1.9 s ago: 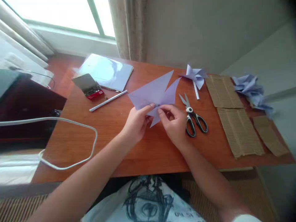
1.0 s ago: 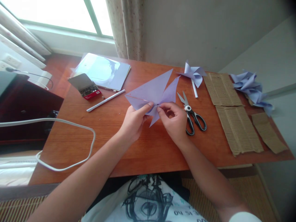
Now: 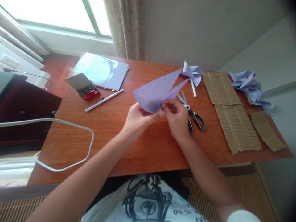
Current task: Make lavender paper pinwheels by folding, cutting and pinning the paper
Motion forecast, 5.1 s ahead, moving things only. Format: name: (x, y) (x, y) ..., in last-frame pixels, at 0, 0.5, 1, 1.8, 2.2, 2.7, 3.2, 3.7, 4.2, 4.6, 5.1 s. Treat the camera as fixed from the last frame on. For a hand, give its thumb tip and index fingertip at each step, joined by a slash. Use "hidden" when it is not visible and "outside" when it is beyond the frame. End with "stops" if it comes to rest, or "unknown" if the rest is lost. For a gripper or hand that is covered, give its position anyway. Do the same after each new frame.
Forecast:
lavender paper pinwheel head: (156, 96) (152, 97) (146, 97) (149, 102) (149, 102) (148, 102) (152, 101) (153, 102) (154, 102) (155, 102) (156, 103)
left hand: (166, 114)/(161, 105) (156, 104)/(151, 101) (146, 99)/(142, 96) (151, 103)/(147, 101) (149, 103)/(146, 101) (149, 103)/(146, 101) (155, 107)/(152, 104) (156, 106)/(153, 104) (158, 108)/(155, 105) stops
right hand: (161, 104)/(162, 105) (158, 107)/(159, 107) (171, 106)/(165, 105) (165, 112)/(160, 111) (167, 113)/(161, 112) (166, 117)/(161, 116) (157, 114)/(157, 114) (158, 110)/(158, 112) (159, 109)/(160, 112) (166, 102)/(166, 105) (180, 97)/(180, 97)

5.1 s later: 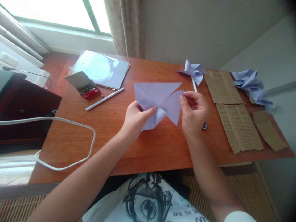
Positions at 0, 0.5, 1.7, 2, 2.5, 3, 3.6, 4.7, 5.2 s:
lavender paper pinwheel head: (157, 102) (151, 102) (151, 101) (158, 104) (158, 109) (158, 109) (157, 108) (156, 105) (156, 102)
left hand: (159, 108)/(155, 104) (159, 107)/(155, 103) (159, 109)/(154, 103) (157, 113)/(158, 110) (158, 113)/(157, 109) (162, 113)/(159, 108) (164, 111)/(160, 107) (158, 106)/(153, 103) (160, 108)/(156, 104)
right hand: (181, 96)/(181, 96) (164, 109)/(156, 107) (162, 110)/(158, 110) (166, 106)/(168, 89) (166, 105)/(163, 104) (163, 107)/(162, 103) (163, 106)/(160, 106) (178, 101)/(176, 106) (163, 106)/(160, 106)

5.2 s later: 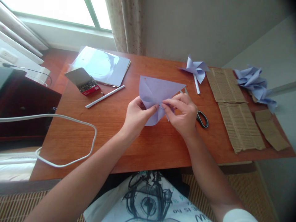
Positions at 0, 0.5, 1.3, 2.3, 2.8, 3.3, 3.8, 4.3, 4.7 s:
lavender paper pinwheel head: (157, 99) (162, 105) (159, 105) stops
left hand: (161, 106)/(156, 102) (158, 112)/(159, 112) (162, 109)/(159, 104) stops
right hand: (164, 104)/(161, 104) (175, 103)/(183, 81) (166, 103)/(165, 103) (165, 105)/(163, 105) (165, 105)/(163, 101) (162, 107)/(163, 106) stops

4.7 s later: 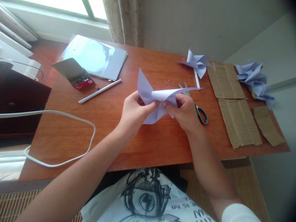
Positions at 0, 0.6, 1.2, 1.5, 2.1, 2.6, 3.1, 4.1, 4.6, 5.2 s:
lavender paper pinwheel head: (158, 99) (167, 106) (167, 105) (166, 104) (165, 103) (152, 93) (153, 94) (155, 94) stops
left hand: (161, 103)/(157, 98) (166, 108)/(164, 102) (167, 108)/(165, 103) (166, 107)/(163, 101) (165, 106)/(163, 101) (155, 94)/(149, 91) (157, 98)/(151, 93) (159, 99)/(154, 94) stops
right hand: (162, 102)/(162, 103) (166, 106)/(168, 106) (165, 108)/(172, 110) (165, 107)/(171, 109) (165, 104)/(169, 108) (179, 90)/(179, 89) (162, 99)/(159, 100) (162, 99)/(160, 99) (163, 98)/(160, 99) (168, 98)/(164, 98)

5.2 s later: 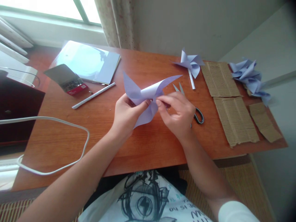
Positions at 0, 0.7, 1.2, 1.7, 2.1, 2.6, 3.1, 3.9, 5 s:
lavender paper pinwheel head: (148, 97) (152, 99) (56, 48) (85, 63) (108, 74) (130, 94) (131, 96) (132, 98) (132, 100)
rolled paper stick: (94, 96) (94, 96) (94, 96) (126, 113) (153, 102) (164, 100) (162, 102) (161, 97) (159, 106)
left hand: (153, 101)/(146, 97) (154, 103)/(149, 98) (70, 58)/(66, 62) (90, 67)/(89, 68) (109, 77)/(107, 80) (130, 92)/(129, 91) (131, 93)/(129, 89) (131, 95)/(132, 91) (133, 96)/(129, 90)
right hand: (160, 101)/(156, 101) (161, 98)/(159, 100) (130, 103)/(127, 97) (115, 94)/(117, 93) (146, 87)/(145, 84) (161, 81)/(152, 85) (159, 82)/(150, 89) (158, 85)/(157, 82) (149, 93)/(151, 90)

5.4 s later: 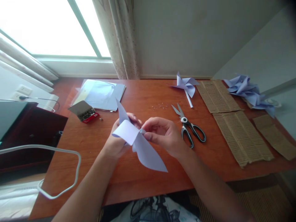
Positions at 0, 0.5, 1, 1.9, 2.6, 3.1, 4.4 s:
lavender paper pinwheel head: (135, 137) (136, 143) (136, 145) (135, 145) (135, 139) (143, 127) (145, 113)
rolled paper stick: (143, 132) (143, 129) (142, 130) (143, 134) (144, 133) hidden (153, 126)
left hand: (139, 134)/(134, 122) (132, 130)/(132, 128) (129, 129)/(131, 129) (128, 132)/(133, 129) (135, 126)/(137, 122) (144, 125)/(130, 105) (151, 136)/(151, 118)
right hand: (143, 138)/(144, 128) (145, 133)/(146, 129) (143, 136)/(145, 130) (143, 140)/(144, 134) (144, 139)/(143, 134) (147, 133)/(147, 125) (152, 118)/(151, 116)

